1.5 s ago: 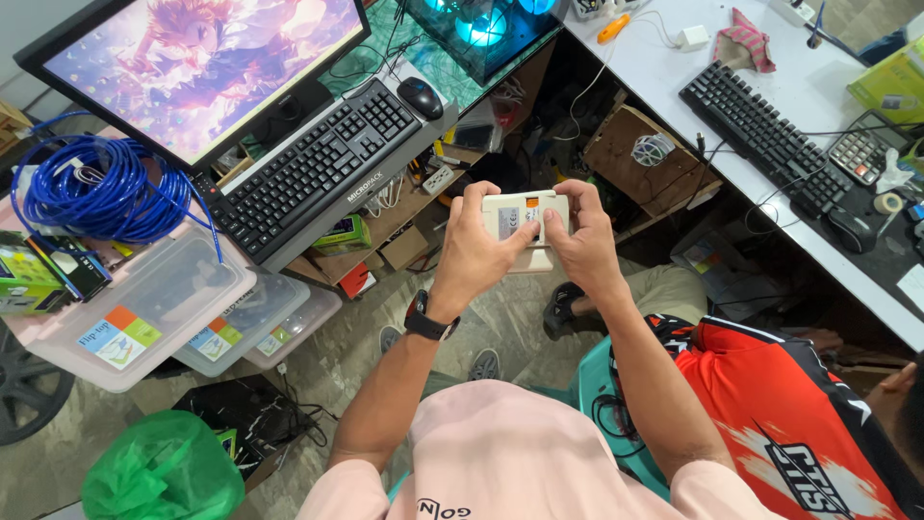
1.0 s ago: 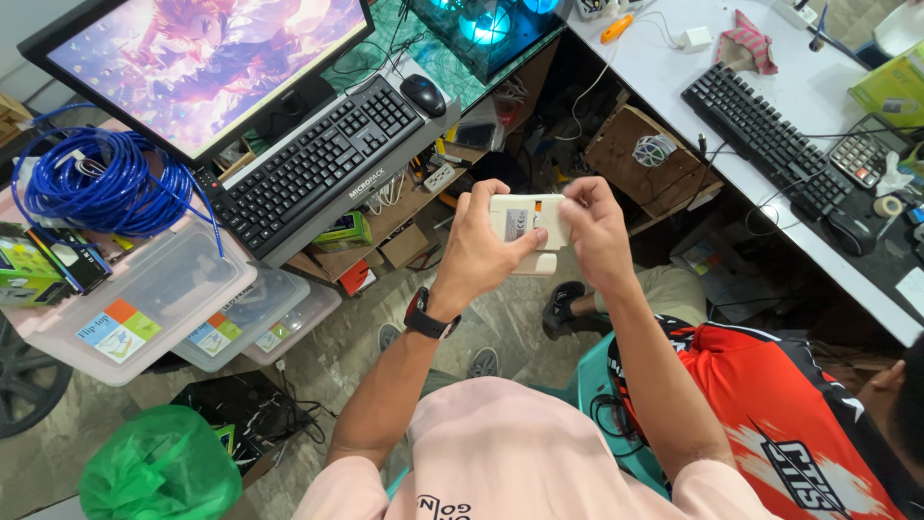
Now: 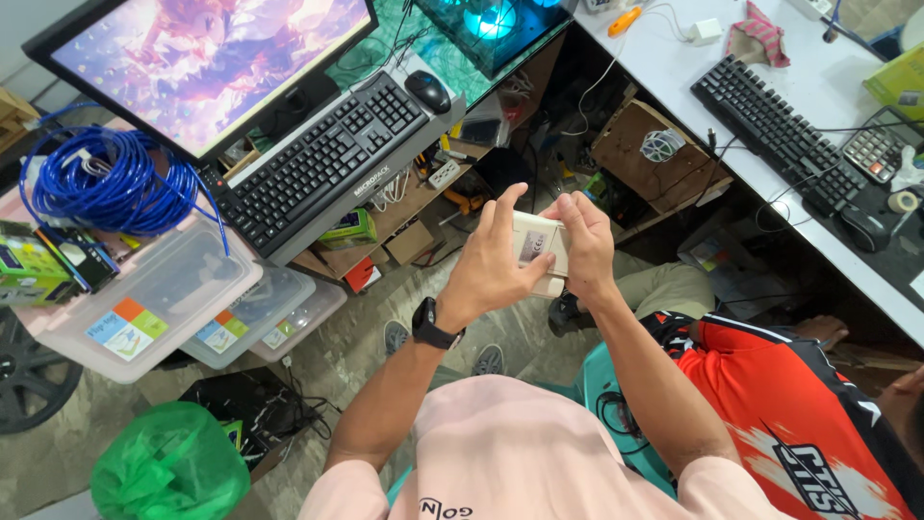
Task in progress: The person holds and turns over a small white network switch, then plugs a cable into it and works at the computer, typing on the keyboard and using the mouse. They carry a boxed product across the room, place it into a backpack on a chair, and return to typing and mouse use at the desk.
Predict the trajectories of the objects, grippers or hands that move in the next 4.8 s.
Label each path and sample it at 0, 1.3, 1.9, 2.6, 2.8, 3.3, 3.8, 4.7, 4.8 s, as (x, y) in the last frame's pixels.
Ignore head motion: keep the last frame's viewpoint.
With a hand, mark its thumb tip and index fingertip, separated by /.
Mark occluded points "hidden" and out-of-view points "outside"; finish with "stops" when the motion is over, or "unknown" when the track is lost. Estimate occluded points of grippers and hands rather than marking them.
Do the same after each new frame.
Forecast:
white and green network cable tester: (539, 247) (510, 228) (462, 208) (431, 135) (455, 140) (508, 102) (471, 83) (459, 76) (459, 76)
left hand: (549, 260)/(520, 185) (523, 236)/(482, 168) (470, 194)/(452, 168) (435, 153)/(438, 128) (452, 161)/(454, 135) (479, 152)/(460, 120) (496, 176)/(477, 150) (490, 167)/(472, 139) (489, 170)/(477, 138)
right hand: (566, 198)/(553, 221) (567, 199)/(540, 178) (486, 218)/(494, 192) (447, 182)/(482, 147) (477, 181)/(502, 162) (517, 146)/(527, 139) (477, 119)/(482, 116) (473, 104)/(473, 123) (474, 108)/(473, 121)

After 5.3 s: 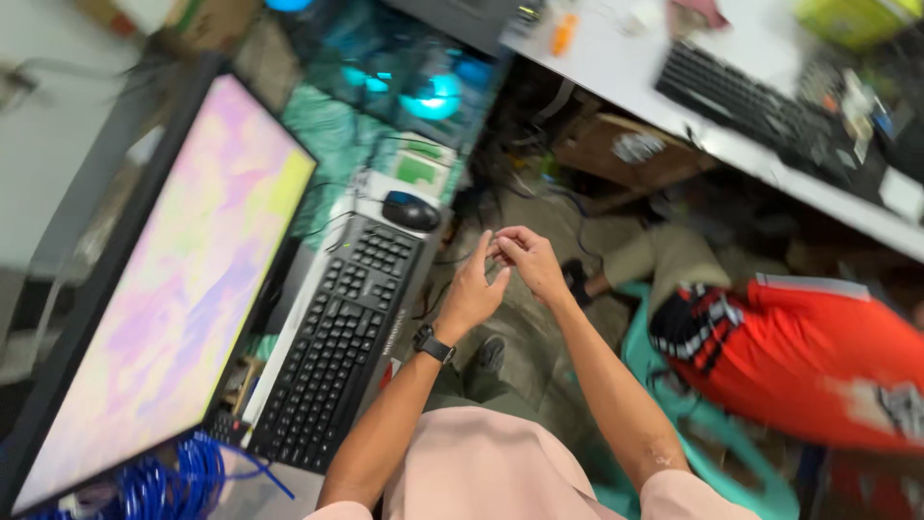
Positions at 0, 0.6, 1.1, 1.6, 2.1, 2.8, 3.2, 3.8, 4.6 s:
left hand: (508, 270)/(485, 231) (529, 363)/(528, 327) (414, 337)/(374, 295) (413, 331)/(350, 266) (415, 338)/(355, 270) (410, 340)/(350, 271) (404, 335)/(347, 270) (403, 295)/(319, 257) (374, 260)/(283, 254)
right hand: (501, 238)/(494, 234) (554, 335)/(551, 321) (466, 319)/(475, 283) (439, 232)/(431, 184) (431, 225)/(404, 182) (423, 223)/(409, 169) (417, 222)/(405, 165) (411, 232)/(405, 172) (400, 236)/(384, 174)

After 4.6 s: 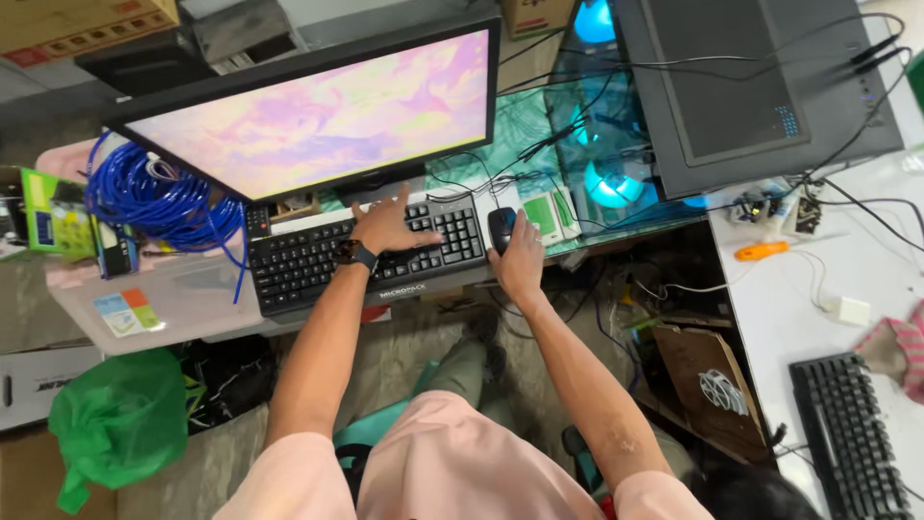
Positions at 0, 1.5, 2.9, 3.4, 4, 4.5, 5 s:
black cable: (516, 341) (516, 341) (516, 341) (516, 345) (513, 352) (500, 361) (544, 357)
left hand: (449, 240)/(409, 173) (426, 296)/(432, 209) (483, 331)/(489, 323) (499, 333)/(507, 329) (505, 311)/(515, 307) (483, 335)/(501, 323) (500, 353)/(499, 348)
right hand: (484, 248)/(522, 200) (499, 222)/(519, 197) (574, 330)/(575, 328) (505, 333)/(508, 323) (501, 316)/(510, 298) (474, 332)/(476, 334) (562, 369)/(568, 371)

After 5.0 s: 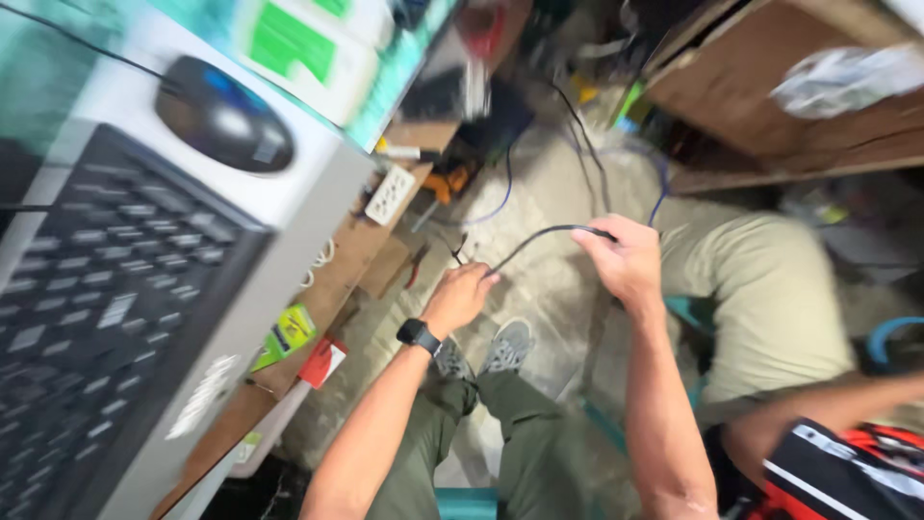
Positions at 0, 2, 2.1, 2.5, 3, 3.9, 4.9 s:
black cable: (549, 231) hidden hidden hidden outside outside outside

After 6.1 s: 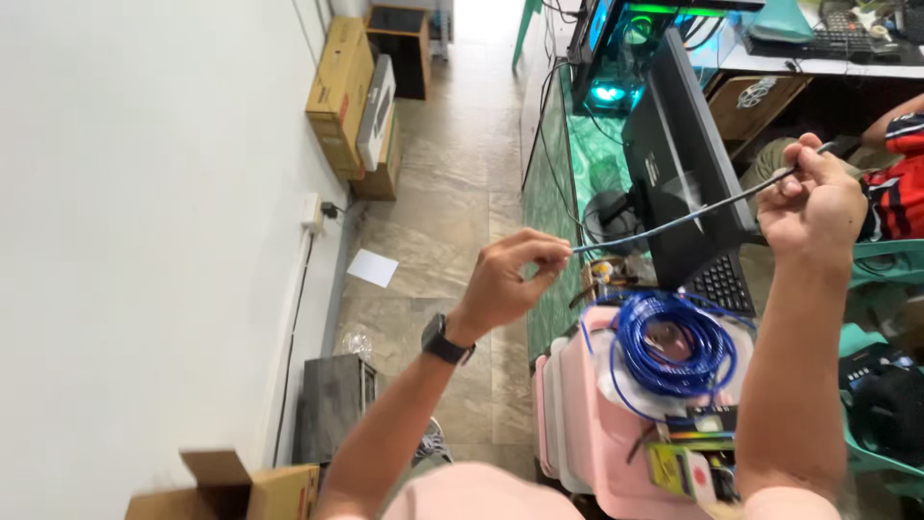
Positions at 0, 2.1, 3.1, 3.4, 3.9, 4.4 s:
black cable: (686, 218) (628, 6) (585, 116) (579, 134) stops
left hand: (558, 260)/(568, 248) outside (572, 111)/(576, 116) (584, 129)/(585, 127) (581, 127)/(584, 124) (577, 131)/(584, 120)
right hand: (815, 148)/(810, 141) outside (629, 40)/(634, 33) (636, 45)/(651, 35) (622, 55)/(649, 40) (619, 54)/(647, 42)

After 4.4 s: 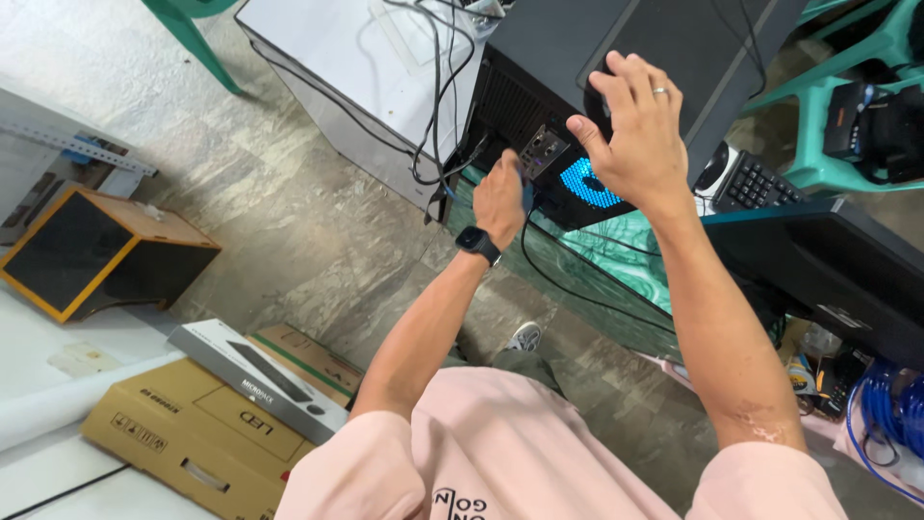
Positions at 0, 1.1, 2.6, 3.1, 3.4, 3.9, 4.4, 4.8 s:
left hand: (516, 183)/(513, 165) (516, 186)/(516, 184) (903, 483)/(915, 470) outside outside outside outside outside
right hand: (571, 123)/(598, 80) (555, 150)/(590, 89) outside outside outside outside outside outside

